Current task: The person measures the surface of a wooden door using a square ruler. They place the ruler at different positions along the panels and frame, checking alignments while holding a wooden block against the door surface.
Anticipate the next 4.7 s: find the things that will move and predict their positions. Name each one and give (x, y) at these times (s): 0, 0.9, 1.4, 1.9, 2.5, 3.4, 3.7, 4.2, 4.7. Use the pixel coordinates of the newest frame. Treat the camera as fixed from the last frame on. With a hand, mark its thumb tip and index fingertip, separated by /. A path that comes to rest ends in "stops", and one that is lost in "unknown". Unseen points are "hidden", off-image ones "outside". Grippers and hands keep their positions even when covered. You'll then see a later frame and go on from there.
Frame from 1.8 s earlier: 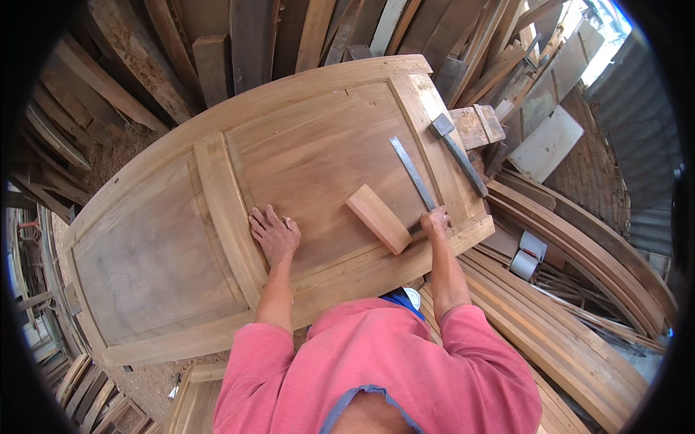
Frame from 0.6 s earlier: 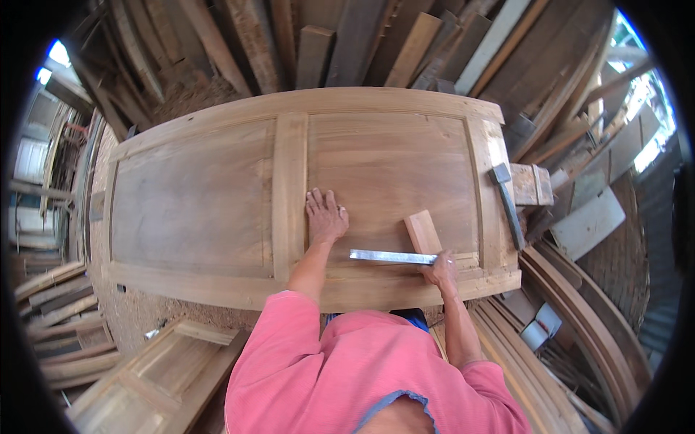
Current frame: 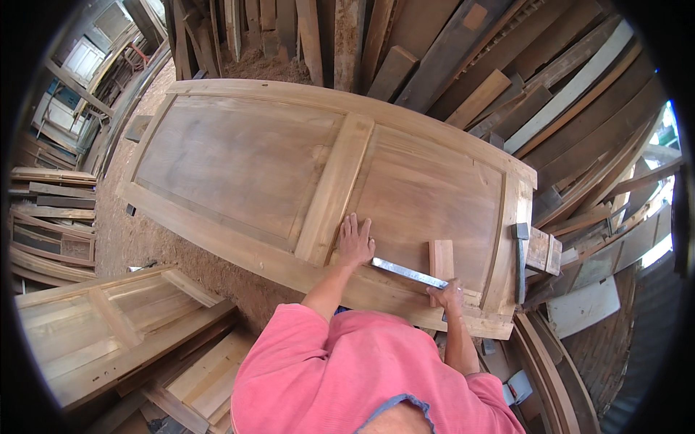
metal try square ruler: (413, 275) (411, 285) (413, 244) (372, 235) (374, 242) (389, 250) (391, 249) (394, 249) (380, 239)
left hand: (370, 241)/(366, 219) (376, 287)/(371, 270) (316, 232)/(302, 216) (254, 187)/(236, 179) (251, 188)/(230, 180) (247, 189)/(227, 183) (252, 186)/(232, 181) (256, 188)/(235, 183) (251, 184)/(231, 177)
right hand: (429, 291)/(452, 283) (427, 290)/(452, 278) (423, 267)/(440, 265) (389, 255)/(414, 262) (390, 267)/(402, 277) (401, 273)/(406, 278) (406, 276)/(412, 280) (413, 278)/(413, 277) (392, 263)/(409, 273)

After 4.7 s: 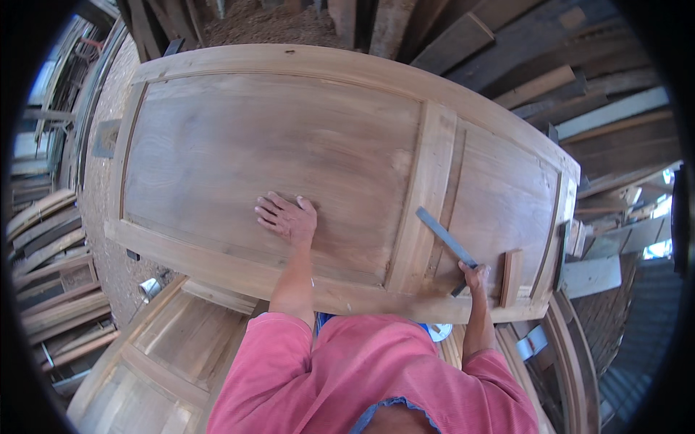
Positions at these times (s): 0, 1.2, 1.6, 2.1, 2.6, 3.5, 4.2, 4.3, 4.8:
rectangular wooden block: (510, 278) (510, 278) (510, 278) (510, 278) (510, 278) (510, 278) (510, 278) (510, 267) (503, 249)
left hand: (300, 199)/(269, 193) (292, 175)/(279, 148) unknown
right hand: (460, 263)/(473, 270) (337, 183)/(359, 169) (360, 177)/(382, 169) (373, 179)/(389, 172) (336, 193)/(352, 179) (379, 251)/(389, 238) (485, 259)/(493, 263) (492, 271)/(514, 268) (491, 250)/(499, 250)

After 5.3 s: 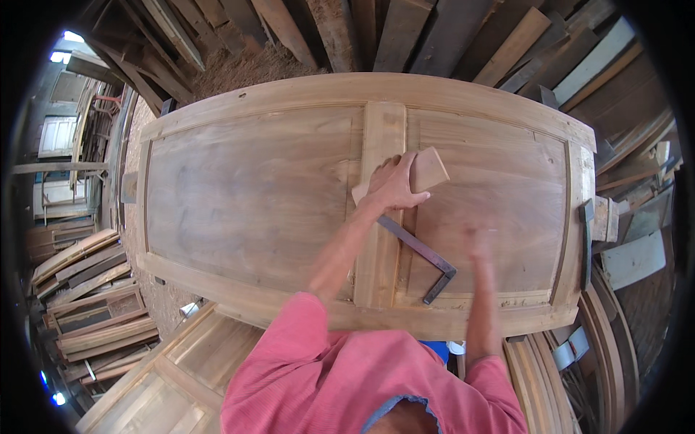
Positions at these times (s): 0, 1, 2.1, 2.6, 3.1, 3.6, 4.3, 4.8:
rectangular wooden block: (404, 178) (409, 143) (390, 145) (395, 146) (393, 146) (394, 146) (282, 229) (284, 228)
dark square-headed hammer: (587, 242) (609, 247) (469, 218) (454, 207) (462, 200) (460, 207) (466, 223) (450, 215)
left hand: (428, 196)/(413, 150) (408, 168)/(420, 130) (415, 166)/(423, 129) (414, 168)/(424, 129) (414, 168)/(424, 129) (414, 167)/(424, 129) (307, 243)/(305, 208) (310, 238)/(301, 202)
right hand: (471, 219)/(481, 202) (582, 253)/(596, 243) (471, 204)/(480, 196) (454, 194)/(465, 183) (464, 185)/(476, 178) (465, 192)/(471, 187) (463, 214)/(488, 204) (427, 226)/(449, 210)

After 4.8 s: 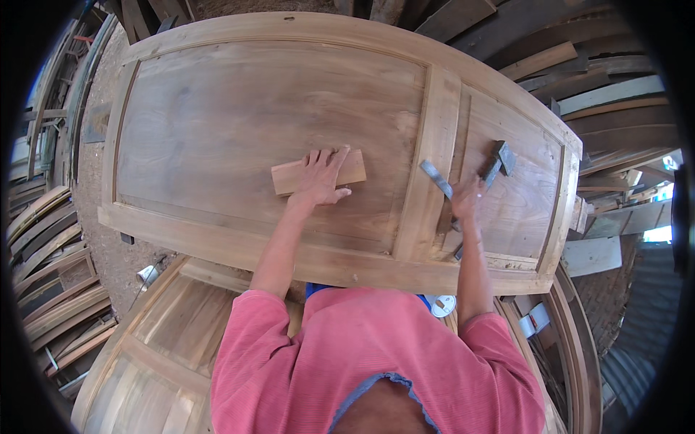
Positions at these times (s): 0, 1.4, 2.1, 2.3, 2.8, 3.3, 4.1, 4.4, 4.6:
left hand: (343, 187)/(339, 146) (209, 173)/(185, 163) (212, 168)/(188, 162) (213, 167)/(189, 161) (204, 183)/(180, 188) (206, 183)/(181, 187) (202, 181)/(178, 184) (197, 183)/(175, 187) (196, 181)/(174, 186)
right hand: (453, 186)/(473, 175) (427, 215)/(450, 197) (432, 208)/(450, 186) (430, 204)/(446, 183) (434, 198)/(449, 178) (435, 198)/(449, 179) (417, 196)/(439, 174) (336, 188)/(333, 145) (347, 189)/(345, 153)

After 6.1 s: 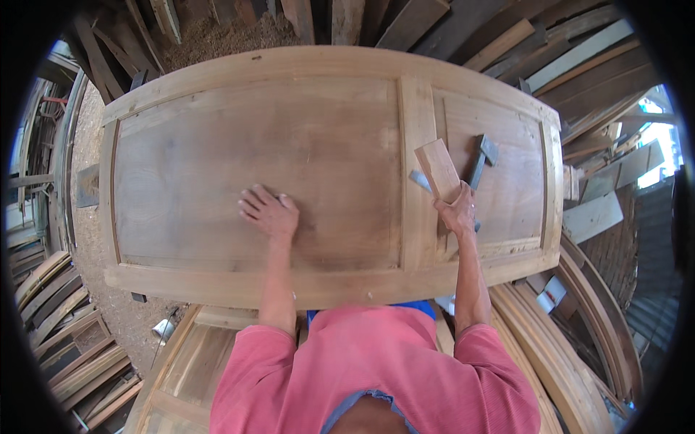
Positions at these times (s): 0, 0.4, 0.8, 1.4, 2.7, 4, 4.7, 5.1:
rectangular wooden block: (442, 178) (471, 131) (466, 121) stops
left hand: (279, 198)/(250, 189) (305, 185)/(275, 175) (302, 183)/(272, 174) (302, 180)/(272, 171) (310, 179)/(278, 171) stops
right hand: (438, 204)/(463, 183) (459, 147)/(484, 135) (454, 135)/(481, 128) (454, 136)/(479, 123) (457, 134)/(481, 121) stops

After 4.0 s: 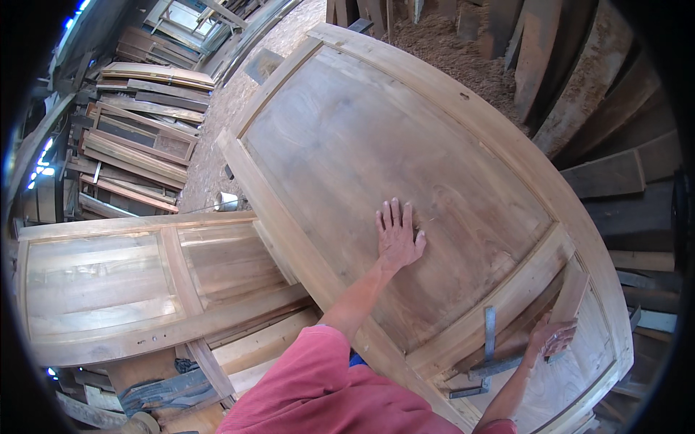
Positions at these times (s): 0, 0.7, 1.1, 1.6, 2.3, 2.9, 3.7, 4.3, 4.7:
rectangular wooden block: (566, 304) (566, 304) (566, 303) (564, 305) (564, 308) (565, 301) (453, 269) (463, 272) (454, 274)
right hand: (553, 315)/(579, 319) (553, 315)/(578, 320) (554, 314)/(578, 320) (550, 315)/(577, 319) (546, 317)/(576, 321) (552, 310)/(578, 316) (431, 278)/(470, 290) (440, 281)/(482, 283) (432, 278)/(473, 285)

